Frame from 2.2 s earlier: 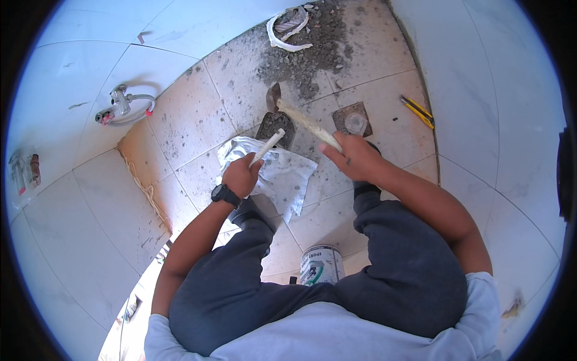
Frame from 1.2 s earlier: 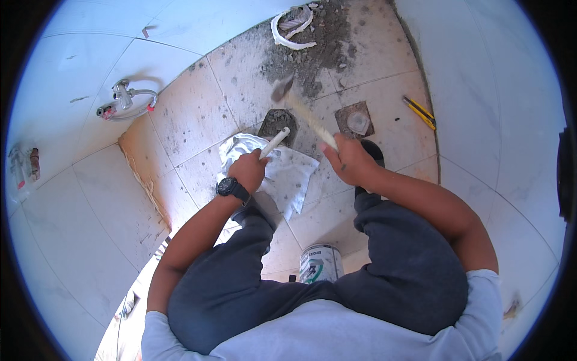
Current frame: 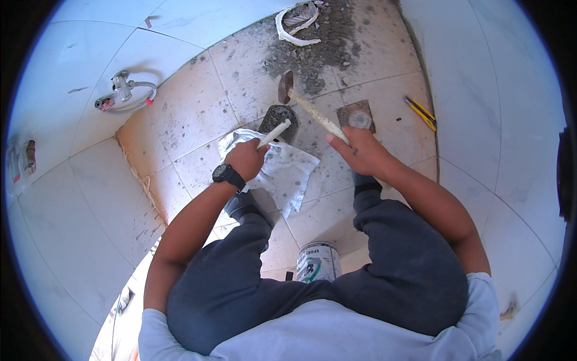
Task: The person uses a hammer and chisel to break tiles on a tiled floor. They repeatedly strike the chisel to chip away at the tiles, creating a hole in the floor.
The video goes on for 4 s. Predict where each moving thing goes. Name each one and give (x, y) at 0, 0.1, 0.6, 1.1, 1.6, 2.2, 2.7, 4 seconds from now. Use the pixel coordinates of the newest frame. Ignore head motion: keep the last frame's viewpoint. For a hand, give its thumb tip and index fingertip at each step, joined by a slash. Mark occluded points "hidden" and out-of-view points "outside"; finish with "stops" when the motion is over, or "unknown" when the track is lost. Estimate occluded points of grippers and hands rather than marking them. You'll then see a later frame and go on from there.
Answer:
long wooden-handled hammer: (317, 116) (315, 112) (313, 112) (310, 117) (313, 115) (306, 120) (302, 106) (299, 125)
white-handled chisel pick: (272, 136) (272, 137) (272, 138) (273, 138) (263, 125) (267, 131) (268, 134) (262, 135)
left hand: (267, 145)/(258, 148) (267, 148)/(258, 149) (267, 151)/(258, 150) (267, 153)/(258, 151) (258, 137)/(248, 138) (262, 146)/(253, 146) (263, 147)/(254, 149) (258, 150)/(248, 150)
right hand: (328, 137)/(344, 145) (327, 135)/(342, 142) (327, 140)/(343, 144) (323, 146)/(336, 150) (322, 138)/(338, 143) (317, 140)/(331, 143) (313, 135)/(326, 140) (311, 143)/(324, 143)

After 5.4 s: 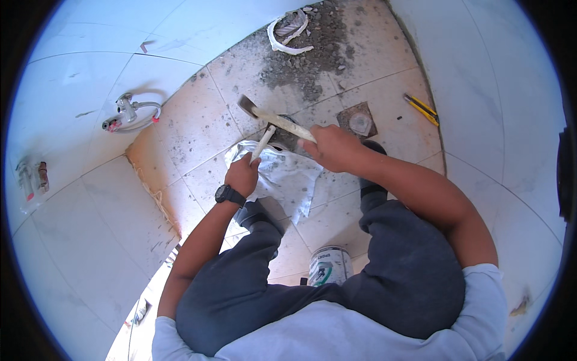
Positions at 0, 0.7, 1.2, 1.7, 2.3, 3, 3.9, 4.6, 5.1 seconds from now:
long wooden-handled hammer: (287, 125) (298, 124) (288, 116) (293, 137) (292, 128) (301, 126) (288, 129) (300, 129) (301, 126)
right hand: (306, 146)/(319, 144) (313, 141)/(327, 143) (302, 136)/(318, 137) (306, 149)/(320, 147) (309, 149)/(320, 147) (316, 143)/(330, 144) (307, 150)/(319, 148) (314, 148)/(327, 147) (316, 144)/(330, 144)

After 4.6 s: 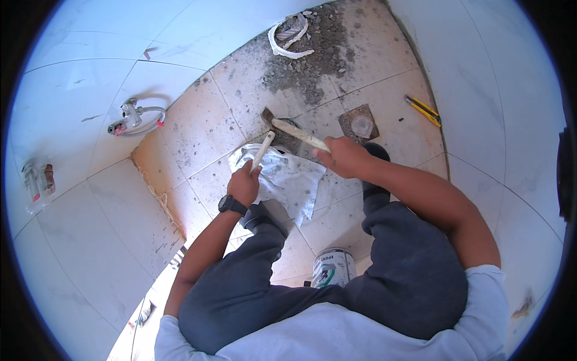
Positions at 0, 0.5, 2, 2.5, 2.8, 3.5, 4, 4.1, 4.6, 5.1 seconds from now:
long wooden-handled hammer: (302, 135) (303, 132) (302, 126) (287, 141) (295, 140) (289, 142) (296, 129) (301, 122) (299, 129) (293, 135)
right hand: (315, 153)/(329, 152) (317, 150)/(332, 150) (316, 145)/(329, 145) (306, 160)/(320, 157) (310, 158)/(323, 154) (308, 160)/(319, 156) (311, 148)/(325, 147) (315, 141)/(328, 142) (313, 147)/(328, 147) (309, 153)/(322, 151)

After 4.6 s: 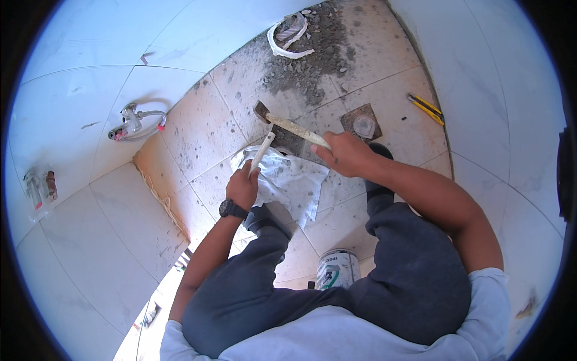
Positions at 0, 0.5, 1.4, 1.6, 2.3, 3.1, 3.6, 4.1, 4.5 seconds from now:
long wooden-handled hammer: (300, 131) (295, 136) (422, 127) (423, 138) (413, 144) stops
white-handled chisel pick: (261, 153) (262, 154) (289, 167) (304, 181) (328, 196) (347, 211) stops
white cloth: (283, 180) (283, 180) (283, 180) (283, 180) (283, 180) (289, 187) (287, 184) (265, 178) (265, 178)
left hand: (258, 169)/(250, 160) (260, 169)/(252, 162) (279, 189)/(281, 181) (292, 199)/(293, 188) (314, 214)/(315, 202) (281, 161)/(283, 153) (280, 155)/(282, 147) (257, 191)/(254, 185) (228, 167)/(221, 155)
right hand: (315, 148)/(330, 148) (311, 155)/(324, 153) (426, 149)/(432, 149) (428, 161)/(435, 158) unknown

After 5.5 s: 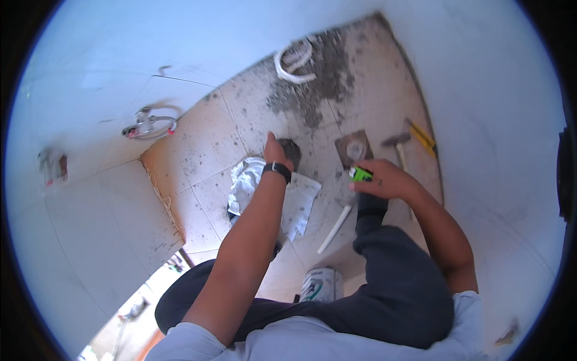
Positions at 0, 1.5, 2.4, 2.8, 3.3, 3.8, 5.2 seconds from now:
green tape measure: (361, 174) (360, 197) (362, 193) stops
left hand: (267, 131)/(276, 140) (286, 119)/(280, 148) (284, 134)/(281, 141) (281, 121)/(282, 152) (273, 127)/(285, 136) (268, 144)/(278, 151) (264, 124)/(280, 128)
right hand: (353, 187)/(356, 170) (353, 206)/(356, 187) (355, 204)/(358, 183) (352, 203)/(355, 184) stops

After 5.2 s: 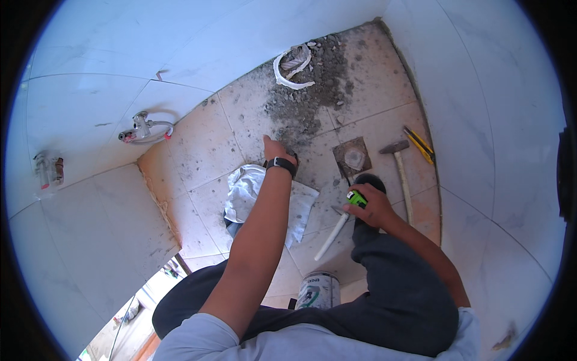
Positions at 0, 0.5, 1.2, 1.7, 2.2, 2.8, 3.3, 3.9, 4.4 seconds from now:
left hand: (261, 130)/(278, 134) (270, 135)/(278, 148) (268, 132)/(280, 143) (266, 121)/(278, 133) (257, 119)/(266, 129) (288, 135)/(281, 153) (296, 138)/(283, 151) (284, 130)/(282, 147) (276, 124)/(285, 137)

